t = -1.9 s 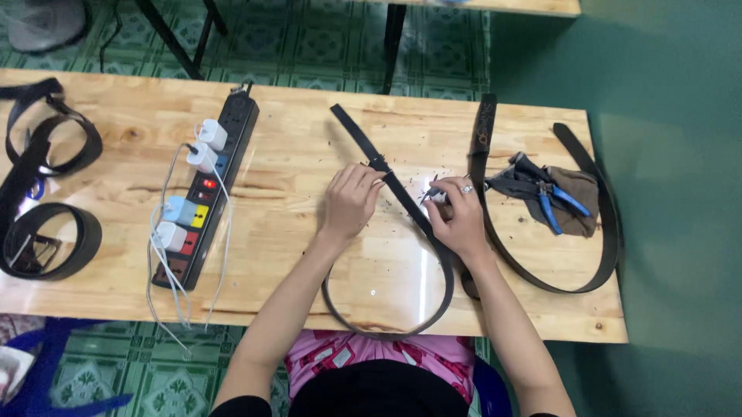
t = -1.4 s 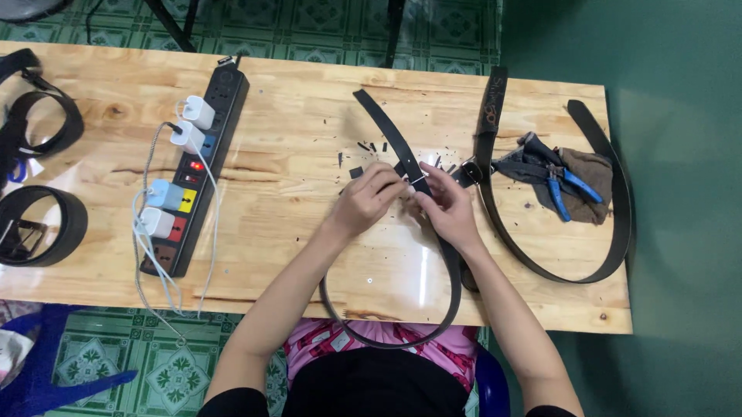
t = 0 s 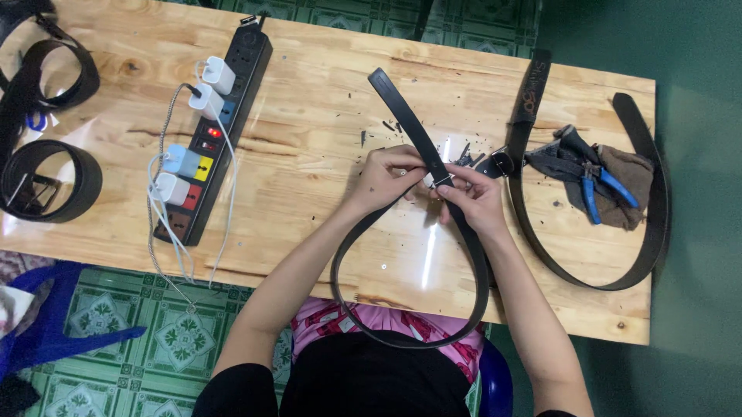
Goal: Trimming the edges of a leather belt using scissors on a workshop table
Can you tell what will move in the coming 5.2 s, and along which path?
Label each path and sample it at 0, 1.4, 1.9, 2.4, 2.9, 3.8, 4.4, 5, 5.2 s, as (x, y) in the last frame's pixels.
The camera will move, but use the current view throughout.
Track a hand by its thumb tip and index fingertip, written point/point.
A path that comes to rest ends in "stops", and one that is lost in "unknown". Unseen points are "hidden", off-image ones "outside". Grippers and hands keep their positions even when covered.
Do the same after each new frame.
narrow black leather belt: (467, 329) (466, 303) (467, 301) (466, 305) (466, 304) (465, 297) (455, 310) (454, 316) (455, 317)
left hand: (425, 172)/(432, 167) (409, 176)/(410, 173) (406, 173)/(409, 169) (408, 174)/(411, 176) (408, 177)/(405, 178) (382, 141)/(392, 122) (426, 168)/(424, 134) (423, 155)/(425, 131) (425, 158)/(429, 131)
right hand: (440, 192)/(442, 168) (428, 190)/(429, 174) (428, 194)/(430, 175) (427, 197)/(429, 178) (432, 195)/(433, 172) (452, 188)/(463, 146) (432, 200)/(444, 152) (444, 192)/(420, 169) (436, 197)/(429, 171)

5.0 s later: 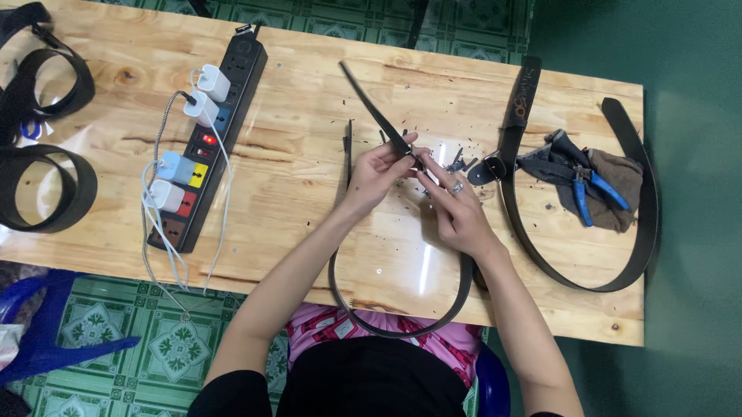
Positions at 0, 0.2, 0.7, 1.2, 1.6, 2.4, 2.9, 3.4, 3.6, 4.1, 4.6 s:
narrow black leather belt: (448, 316) (449, 317) (459, 311) (462, 313) (465, 313) (461, 321) (461, 322) (462, 322) (463, 320) (467, 318) (467, 299)
left hand: (415, 158)/(417, 135) (418, 161)/(421, 135) (434, 185)/(440, 164) (434, 188)/(436, 165) (435, 193)/(434, 171) (424, 172)/(419, 164) (427, 175)/(426, 173) (421, 168)/(417, 167) (421, 169)/(419, 167) (420, 174)/(415, 166) (414, 176)/(414, 166)
right hand: (437, 194)/(412, 171) (428, 199)/(421, 174) (435, 189)/(443, 182) (439, 190)/(442, 180) (435, 194)/(437, 185) (434, 193)/(438, 174) (440, 192)/(445, 177) (432, 195)/(435, 179) (430, 196)/(434, 177) (436, 194)/(442, 179) (436, 191)/(442, 177)

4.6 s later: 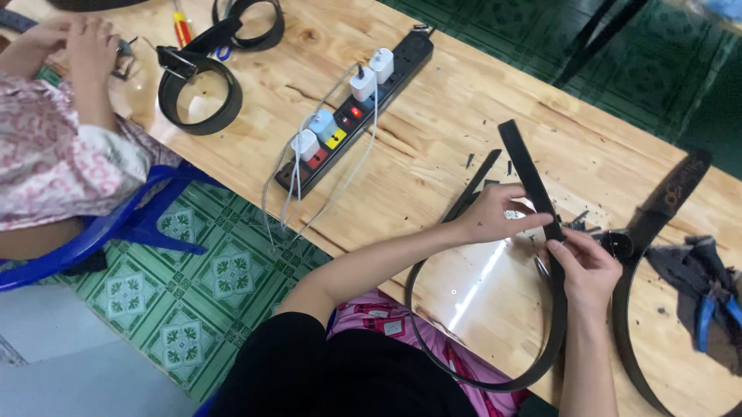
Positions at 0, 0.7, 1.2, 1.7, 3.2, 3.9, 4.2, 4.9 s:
narrow black leather belt: (546, 360) (542, 361) (545, 360) (534, 375) (531, 348) (524, 345) (527, 338) (522, 286)
left hand: (548, 218)/(550, 209) (546, 221)/(548, 209) (548, 224)/(547, 205) (548, 222)/(546, 215) (522, 156)/(520, 144) (504, 174)/(500, 166) (474, 180)/(488, 161) (475, 173)/(493, 146)
right hand: (551, 241)/(565, 230) (550, 243)/(563, 230) (550, 243)/(566, 231) (541, 246)/(561, 236) (581, 233)/(586, 229) (570, 233)/(573, 233) (540, 259)/(547, 227) (572, 242)/(565, 226)

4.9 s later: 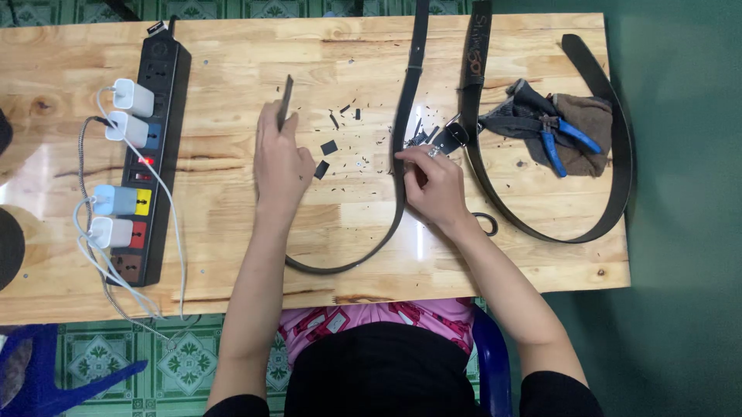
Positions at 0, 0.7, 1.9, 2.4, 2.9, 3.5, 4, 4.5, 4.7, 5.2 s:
small black leather scrap: (321, 169) hidden (311, 164) (310, 164) (309, 156) (295, 134) (325, 142) stops
left hand: (297, 152)/(294, 117) (333, 143)/(329, 145) (322, 168)/(320, 167) (320, 170)/(321, 169) (319, 170)/(321, 161) (313, 131)/(313, 126) (326, 149)/(327, 144) (304, 177)/(322, 167) (298, 188)/(316, 170) (295, 213)/(316, 193)

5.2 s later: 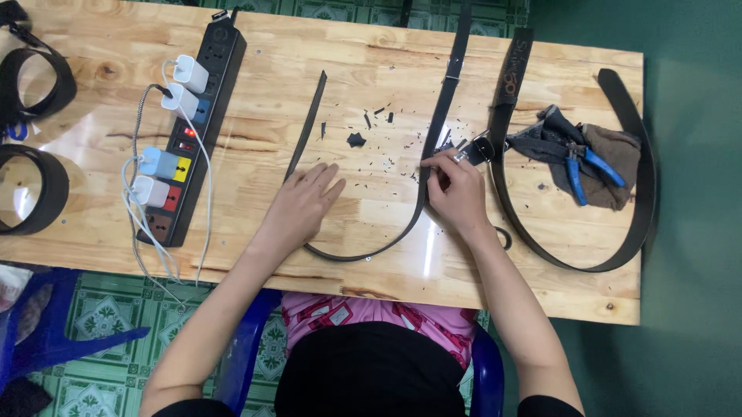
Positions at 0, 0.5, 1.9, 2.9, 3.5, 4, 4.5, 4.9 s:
left hand: (320, 201)/(342, 185) (371, 245)/(355, 194) (371, 201)/(347, 150) (381, 196)/(349, 151) (363, 207)/(344, 158) (366, 215)/(340, 169) (378, 221)/(344, 173) (330, 228)/(335, 213)

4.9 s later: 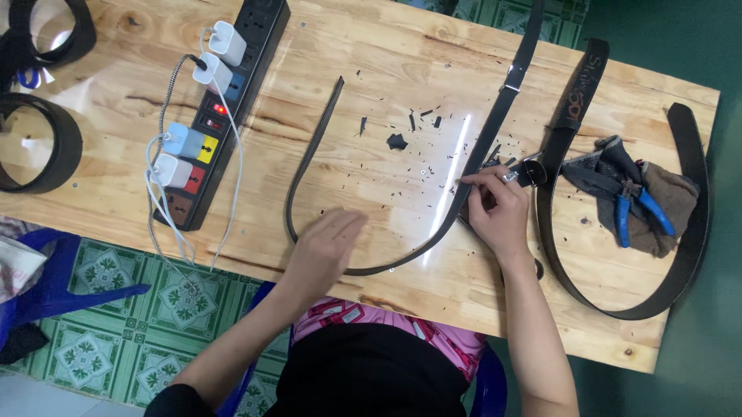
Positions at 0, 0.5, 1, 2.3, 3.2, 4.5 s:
left hand: (358, 238)/(367, 223) (368, 174)/(386, 156) (395, 216)/(382, 179) (359, 198)/(362, 178) (374, 161)/(371, 167) (376, 162)/(377, 162)

